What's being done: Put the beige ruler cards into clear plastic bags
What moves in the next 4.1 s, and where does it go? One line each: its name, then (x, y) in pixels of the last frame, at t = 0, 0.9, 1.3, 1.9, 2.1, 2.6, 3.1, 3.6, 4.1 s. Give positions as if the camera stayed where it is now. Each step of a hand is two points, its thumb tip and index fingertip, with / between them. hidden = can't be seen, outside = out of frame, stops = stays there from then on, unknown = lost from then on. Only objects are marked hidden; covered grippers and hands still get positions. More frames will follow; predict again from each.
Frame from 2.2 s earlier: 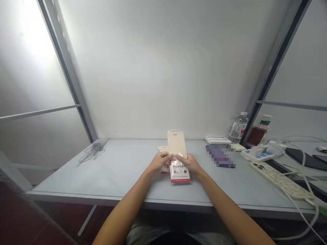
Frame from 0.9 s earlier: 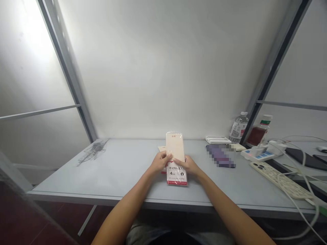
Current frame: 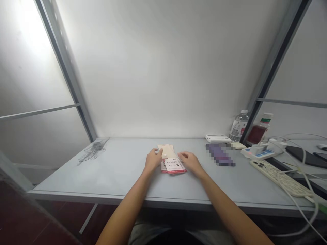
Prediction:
beige ruler card with red and white label: (170, 158) (168, 159) (170, 152) (176, 158) (177, 158) (176, 160) (176, 160) (175, 156) (176, 151)
clear plastic bag with snap: (170, 158) (168, 159) (170, 152) (176, 158) (177, 158) (176, 160) (176, 160) (175, 155) (176, 151)
left hand: (162, 149)/(159, 150) (162, 151)/(158, 157) (164, 149)/(163, 157) (170, 156)/(172, 158) (170, 156)/(173, 160) (169, 158)/(171, 163) (169, 157)/(169, 163) (167, 151)/(167, 149) (166, 150)/(168, 151)
right hand: (179, 154)/(178, 157) (182, 152)/(182, 156) (180, 152)/(179, 156) (176, 155)/(173, 160) (176, 155)/(176, 162) (176, 157)/(178, 164) (176, 160)/(178, 165) (176, 153)/(175, 160) (179, 151)/(175, 156)

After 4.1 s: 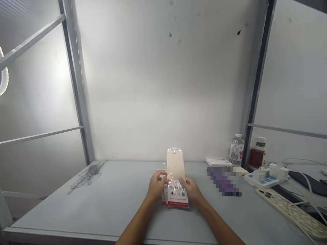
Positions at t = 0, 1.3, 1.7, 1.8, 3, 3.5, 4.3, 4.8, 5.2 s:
beige ruler card with red and white label: (176, 178) (171, 179) (154, 178) (146, 178) (139, 181) stops
beige ruler card with red and white label: (166, 181) (166, 181) (166, 181) (166, 181) (173, 180) stops
clear plastic bag with snap: (176, 177) (175, 179) (190, 181) (191, 185) (189, 182) stops
clear plastic bag with snap: (166, 181) (166, 181) (166, 181) (166, 181) (174, 180) stops
left hand: (166, 176)/(168, 177) (164, 172)/(166, 180) (147, 173)/(148, 180) (137, 177)/(137, 182) (164, 179)/(165, 184) (164, 185)/(166, 186) (164, 185)/(166, 187) (160, 176)/(162, 176) (164, 176)/(167, 178)
right hand: (179, 177)/(176, 182) (178, 176)/(174, 180) (189, 174)/(187, 177) (195, 177)/(194, 178) (170, 176)/(170, 182) (172, 181)/(171, 186) (170, 182)/(171, 190) (171, 179)/(169, 183) (174, 179)/(171, 180)

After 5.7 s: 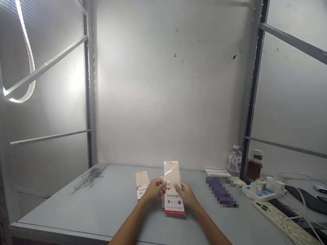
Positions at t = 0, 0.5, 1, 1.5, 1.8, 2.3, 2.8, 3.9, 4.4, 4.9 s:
beige ruler card with red and white label: (173, 189) (169, 184) (167, 184) (148, 186) stops
beige ruler card with red and white label: (163, 191) (163, 191) (163, 191) (163, 191) (163, 191) (168, 188) (172, 183) (173, 191) stops
clear plastic bag with snap: (173, 187) (171, 185) (172, 185) (196, 192) (192, 191) stops
clear plastic bag with snap: (163, 191) (163, 191) (163, 191) (163, 191) (163, 191) (168, 188) (172, 183) (173, 191) stops
left hand: (167, 182)/(165, 188) (164, 178)/(162, 185) (159, 177)/(161, 182) (139, 180)/(139, 182) (154, 180)/(151, 184) (163, 190)/(162, 194) (167, 185)/(168, 189) (167, 192)/(168, 198) (168, 191)/(167, 197) (166, 191)/(166, 196)
right hand: (175, 184)/(172, 185) (174, 182)/(174, 186) (176, 184)/(173, 185) (194, 184)/(194, 184) (197, 188)/(200, 183) (179, 187)/(178, 193) (172, 185)/(170, 188) (175, 195)/(172, 196) (174, 195)/(171, 196) unknown

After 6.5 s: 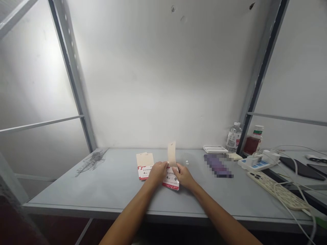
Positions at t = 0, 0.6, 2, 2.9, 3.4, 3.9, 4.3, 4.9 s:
beige ruler card with red and white label: (172, 166) (172, 167) (175, 162) (173, 163) (169, 162) (149, 157) (149, 167) (147, 166)
clear plastic bag with snap: (172, 166) (172, 167) (175, 161) (173, 161) (172, 162) (183, 165) (191, 168) (191, 168)
left hand: (166, 165)/(168, 169) (166, 165)/(167, 171) (167, 160)/(169, 159) (168, 160)/(167, 165) (164, 158)/(164, 164) (145, 157)/(145, 162) (146, 161)/(144, 160) (158, 158)/(157, 165)
right hand: (172, 168)/(170, 170) (173, 169)/(171, 171) (176, 160)/(175, 161) (176, 160)/(174, 166) (176, 160)/(175, 168) unknown

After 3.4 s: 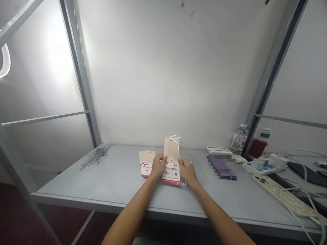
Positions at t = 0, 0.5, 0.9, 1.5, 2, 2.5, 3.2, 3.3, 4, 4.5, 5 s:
beige ruler card with red and white label: (172, 161) (152, 155) (151, 165) (150, 163) (150, 164) (164, 162) (166, 170) (166, 170) (164, 163) (165, 162) (166, 161)
clear plastic bag with snap: (175, 161) (186, 165) (193, 168) (193, 167) (193, 170) (186, 165) (185, 167) (185, 167) (179, 166) stops
left hand: (167, 156)/(167, 162) (147, 154)/(148, 159) (148, 159)/(146, 157) (161, 156)/(159, 163) (155, 163)/(144, 159) (164, 156)/(163, 160) (167, 163)/(165, 168) (167, 163)/(165, 167) (162, 157)/(162, 161) stops

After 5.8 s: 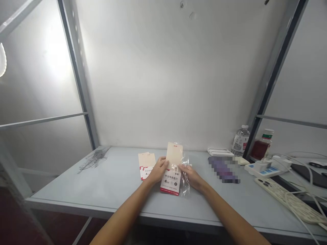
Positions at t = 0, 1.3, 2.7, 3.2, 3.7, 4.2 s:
beige ruler card with red and white label: (172, 169) (177, 169) (175, 170) (170, 166) (166, 171) (169, 168)
clear plastic bag with snap: (178, 169) (176, 169) (175, 170) (170, 166) (166, 171) (169, 168)
left hand: (168, 161)/(171, 165) (169, 164)/(164, 156) (171, 163)/(170, 170) (159, 160)/(158, 161) (154, 168)/(144, 163) (154, 169)/(144, 165)
right hand: (178, 165)/(175, 170) (177, 171)/(173, 171) (175, 174)/(171, 173) (177, 168)/(178, 159) (178, 172)/(176, 165) (172, 179)/(170, 169)

